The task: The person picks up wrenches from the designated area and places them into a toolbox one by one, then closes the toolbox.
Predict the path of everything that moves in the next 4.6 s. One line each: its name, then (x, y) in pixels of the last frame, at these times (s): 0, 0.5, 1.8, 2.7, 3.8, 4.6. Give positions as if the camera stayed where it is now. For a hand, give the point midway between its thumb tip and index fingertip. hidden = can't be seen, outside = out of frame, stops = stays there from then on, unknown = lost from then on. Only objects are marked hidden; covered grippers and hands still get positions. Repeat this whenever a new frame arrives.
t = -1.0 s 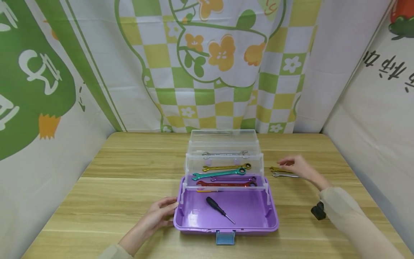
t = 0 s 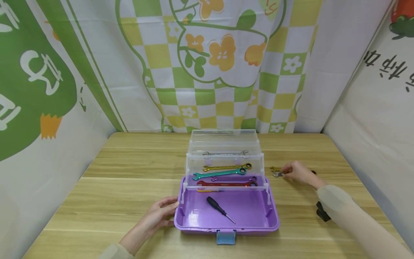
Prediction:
small silver wrench: (282, 175) (282, 174) (283, 176) (283, 177) (280, 146) (258, 135)
right hand: (274, 173) (275, 174) (275, 175) (277, 177) (274, 147) (251, 134)

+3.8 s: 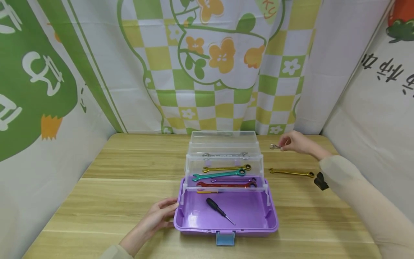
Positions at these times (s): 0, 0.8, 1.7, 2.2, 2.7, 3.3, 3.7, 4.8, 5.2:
small silver wrench: (279, 147) (257, 136) (231, 142) (230, 147) (229, 150) (229, 150) (228, 150) (235, 151) (235, 151)
right hand: (273, 148) (251, 136) (226, 141) (225, 145) (223, 148) (223, 149) (223, 149) (224, 146) (233, 143)

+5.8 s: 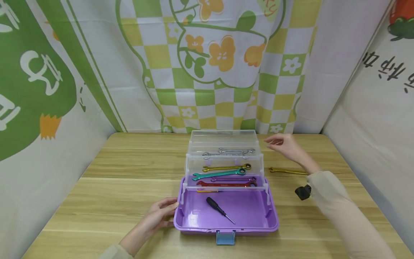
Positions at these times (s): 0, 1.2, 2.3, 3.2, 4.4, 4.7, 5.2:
gold ratchet wrench: (290, 172) (290, 172) (287, 171) (286, 171) (288, 162) (289, 155) (286, 140)
right hand: (259, 143) (278, 161) (279, 170) (279, 171) (282, 163) (283, 155) (281, 140)

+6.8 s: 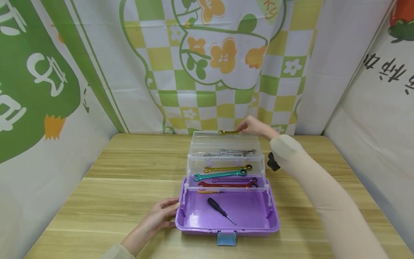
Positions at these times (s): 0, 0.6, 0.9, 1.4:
gold ratchet wrench: (234, 132) (225, 136) (222, 139) hidden
right hand: (231, 133) (221, 136) (219, 138) unknown

